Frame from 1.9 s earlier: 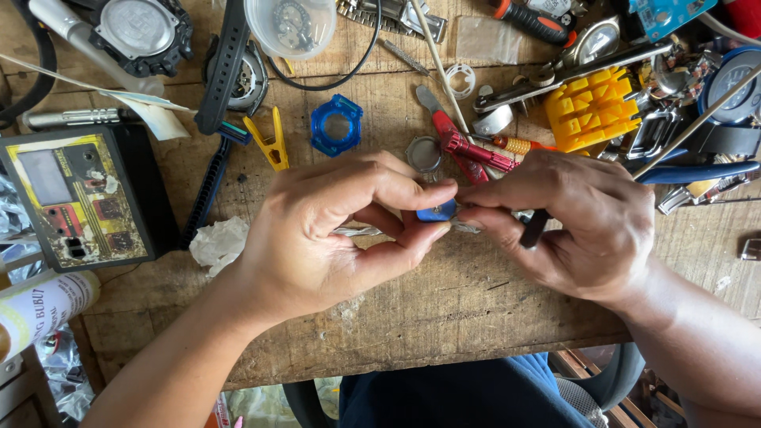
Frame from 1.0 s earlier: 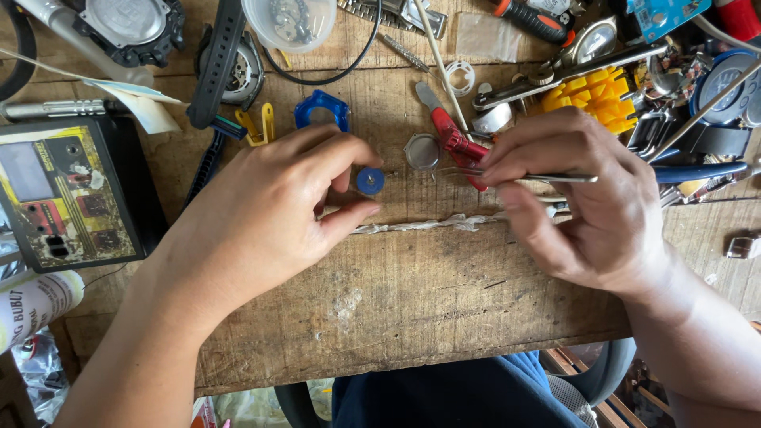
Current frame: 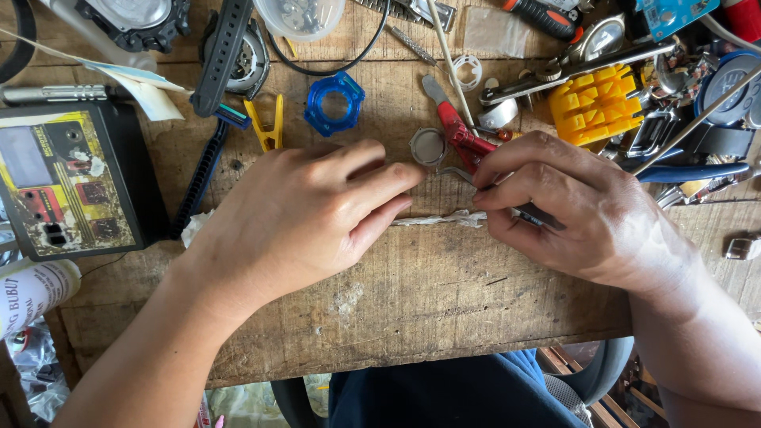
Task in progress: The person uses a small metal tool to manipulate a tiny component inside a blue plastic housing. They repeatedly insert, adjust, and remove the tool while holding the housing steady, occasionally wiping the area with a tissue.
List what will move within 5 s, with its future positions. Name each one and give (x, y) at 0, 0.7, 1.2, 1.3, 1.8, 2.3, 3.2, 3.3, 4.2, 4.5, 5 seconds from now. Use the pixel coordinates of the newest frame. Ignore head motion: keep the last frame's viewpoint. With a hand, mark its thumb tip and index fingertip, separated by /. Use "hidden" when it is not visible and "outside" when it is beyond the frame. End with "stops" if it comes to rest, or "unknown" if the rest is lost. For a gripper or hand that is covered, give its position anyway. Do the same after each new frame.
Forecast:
curved metal tweezers: (511, 206) (511, 201) (514, 198) (516, 198) (528, 191) (540, 192) (533, 194) (533, 194) (536, 193) (543, 195) (563, 222)
left hand: (400, 195)/(411, 181) (404, 196)/(412, 180) (402, 204)/(430, 180) (403, 208)/(428, 176) (422, 189)/(431, 183) (414, 218)/(430, 185) (422, 186)/(438, 181) (415, 188)/(438, 177) (430, 179)/(426, 188) (440, 198)/(436, 190) (457, 221)/(416, 225)
right hand: (481, 203)/(486, 201) (477, 199)/(495, 198) (482, 196)/(496, 194) (482, 195)/(494, 194) (496, 188)/(508, 189) (508, 182)/(520, 189) (499, 193)/(509, 191) (501, 193)/(511, 188) (499, 188)/(512, 189) (505, 191)/(519, 195) (532, 233)/(544, 225)

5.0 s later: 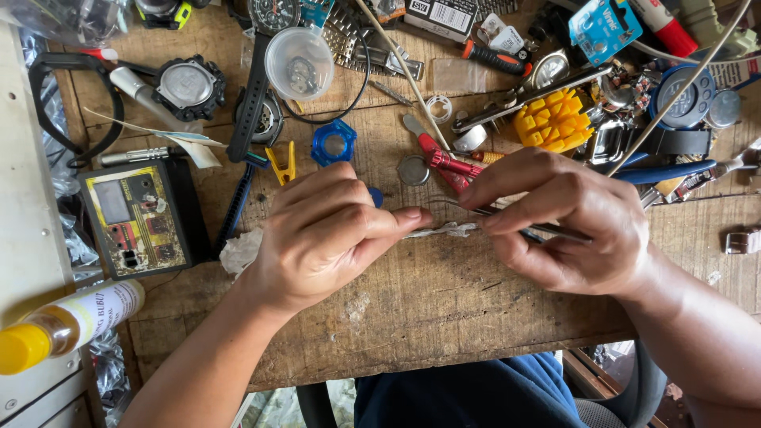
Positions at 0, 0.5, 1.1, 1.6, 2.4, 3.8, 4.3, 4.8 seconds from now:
curved metal tweezers: (511, 219) (492, 225) (473, 230) (462, 226) (478, 222) (471, 219) (465, 226) (466, 228)
left hand: (430, 226)/(394, 231) (431, 216)/(388, 233) (429, 210)/(378, 237) (429, 213)/(393, 227) (432, 214)/(419, 196) (354, 231)/(351, 247) (373, 233)/(359, 228) (368, 235)/(351, 244)
right hand: (489, 230)/(496, 222) (479, 255)/(481, 241) (472, 260)/(476, 251) (473, 263)/(471, 251) (488, 274)/(474, 259) (454, 230)/(453, 226) (445, 235)/(443, 234) (440, 236)/(441, 234)

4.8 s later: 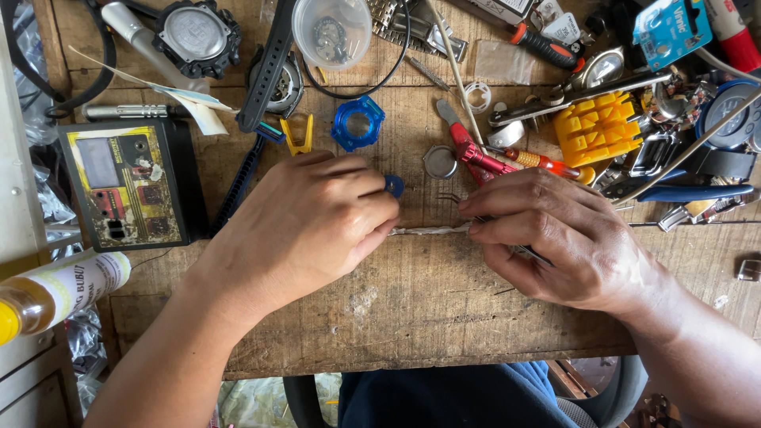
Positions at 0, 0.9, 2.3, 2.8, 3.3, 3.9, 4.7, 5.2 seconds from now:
curved metal tweezers: (505, 231) (503, 236) (511, 241) (513, 237) (517, 239) (516, 239) (513, 235) (486, 231)
left hand: (387, 223)/(368, 232) (375, 243)/(370, 232) (397, 234)/(397, 220) (385, 225)/(395, 214) (385, 222)/(376, 231) (394, 220)/(386, 222) (393, 225)/(389, 217) (388, 222)/(385, 208)
right hand: (475, 236)/(477, 235) (476, 251)/(472, 234) (481, 246)/(478, 236) (483, 238)/(482, 229) (482, 245)/(482, 231) (482, 245)/(479, 231) (474, 242)/(475, 229) (455, 231)/(452, 221)

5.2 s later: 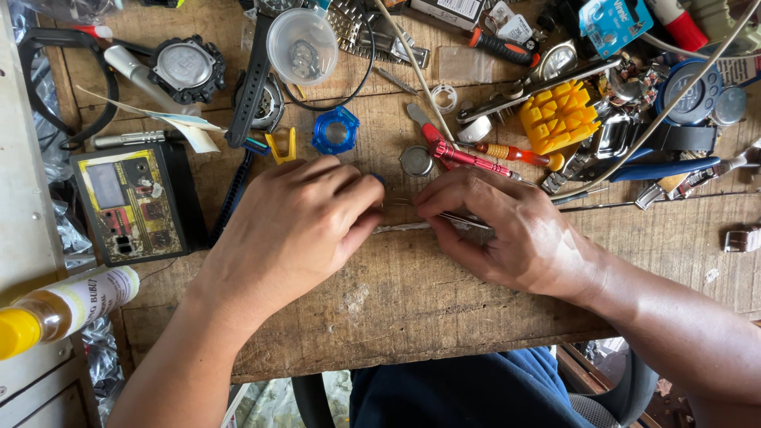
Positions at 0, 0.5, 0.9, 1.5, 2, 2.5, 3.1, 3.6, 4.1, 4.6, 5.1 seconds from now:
curved metal tweezers: (459, 218) (478, 207) (488, 200) (499, 236) (493, 245) (479, 245) (503, 191) (504, 188) (526, 180) (528, 188) (530, 207)
left hand: (373, 220)/(367, 206) (374, 237)/(367, 229) (368, 207)/(370, 205) (408, 219)/(394, 205) (412, 219)/(396, 214) (412, 219)/(397, 214) (429, 216)/(407, 192) (425, 197)/(406, 196) (426, 206)/(424, 192) (430, 239)/(437, 217) (429, 237)/(435, 221)
right hand: (432, 221)/(426, 210) (449, 208)/(447, 199) (456, 200)/(454, 191) (474, 250)/(471, 238) (466, 257)/(460, 248) (462, 266)/(456, 251) (488, 206)/(498, 197) (488, 199)/(498, 194) (512, 195)/(523, 186) (512, 204)/(516, 189) (482, 223)/(454, 212)

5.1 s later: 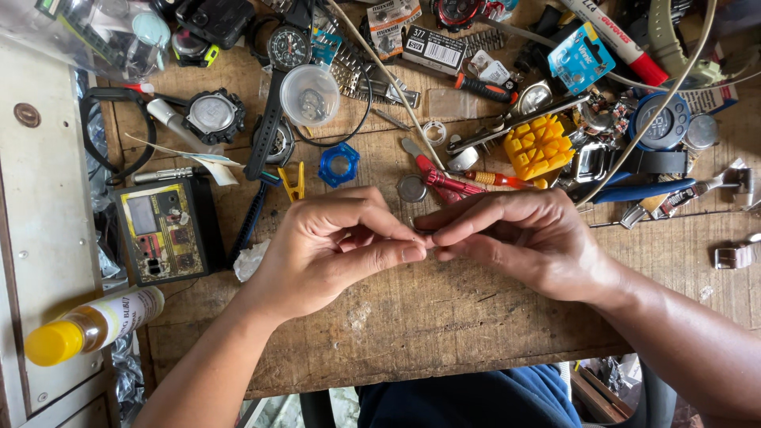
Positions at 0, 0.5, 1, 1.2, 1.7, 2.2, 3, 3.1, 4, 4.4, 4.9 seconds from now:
curved metal tweezers: (505, 231) (499, 239) (480, 215) (480, 226) (478, 252) (480, 256) hidden hidden hidden (439, 200) (417, 210)
tiny metal watch component: hidden hidden hidden (402, 245) (403, 247) (406, 247) hidden hidden hidden hidden (373, 210)
left hand: (416, 259)/(421, 244) (417, 287)/(425, 276) (409, 306)/(425, 294) (409, 310)/(425, 295) (412, 314)/(427, 302) (416, 312)/(427, 303) (424, 225)/(420, 204) (424, 222)/(420, 204) (411, 214)/(405, 201) (363, 225)/(359, 198) (362, 228)/(359, 210)
right hand: (465, 245)/(439, 236) (462, 234)/(437, 214) (448, 246)/(415, 246) (444, 259)/(412, 248) (451, 266)/(411, 259) (451, 268)/(410, 262) (461, 219)/(438, 201) (458, 219)/(438, 201) (447, 224)/(433, 197) (436, 214)/(400, 192) (425, 217)/(385, 197)

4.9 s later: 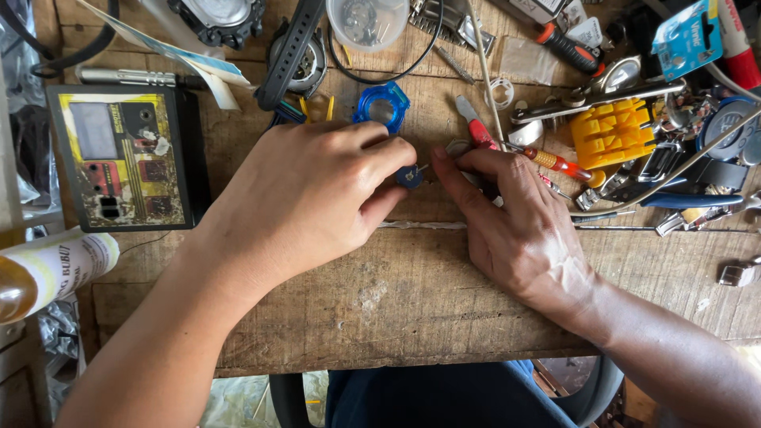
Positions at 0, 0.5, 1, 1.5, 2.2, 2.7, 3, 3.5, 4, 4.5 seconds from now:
small round blue plastic housing: (409, 176) (408, 175) (407, 176) (408, 177) (408, 177) (407, 177) (407, 178) (409, 176) (422, 178) (462, 194)
curved metal tweezers: (473, 181) (464, 180) (464, 182) (466, 182) (467, 183) (468, 181) (469, 180) (441, 170) (458, 193) (501, 203)
tiny metal watch component: (416, 171) (412, 172) (410, 172) (412, 174) (411, 174) (411, 175) (408, 177) (408, 177) (419, 179) (460, 194)
left hand: (397, 191)/(396, 169) (398, 189)/(390, 167) (398, 191)/(389, 168) (398, 191)/(390, 168) (397, 191)/(391, 168) (397, 192)/(388, 169) (398, 192)/(392, 167) (401, 192)/(391, 169) (413, 190)/(410, 164) (443, 213)/(450, 170)
right hand: (477, 190)/(439, 157) (475, 188)/(428, 158) (477, 189)/(427, 159) (473, 190)/(427, 160) (471, 193)/(428, 160) (468, 194)/(427, 159) (470, 193)/(429, 160) (481, 184)/(454, 161) (438, 188)/(445, 170) (479, 201)/(490, 193)

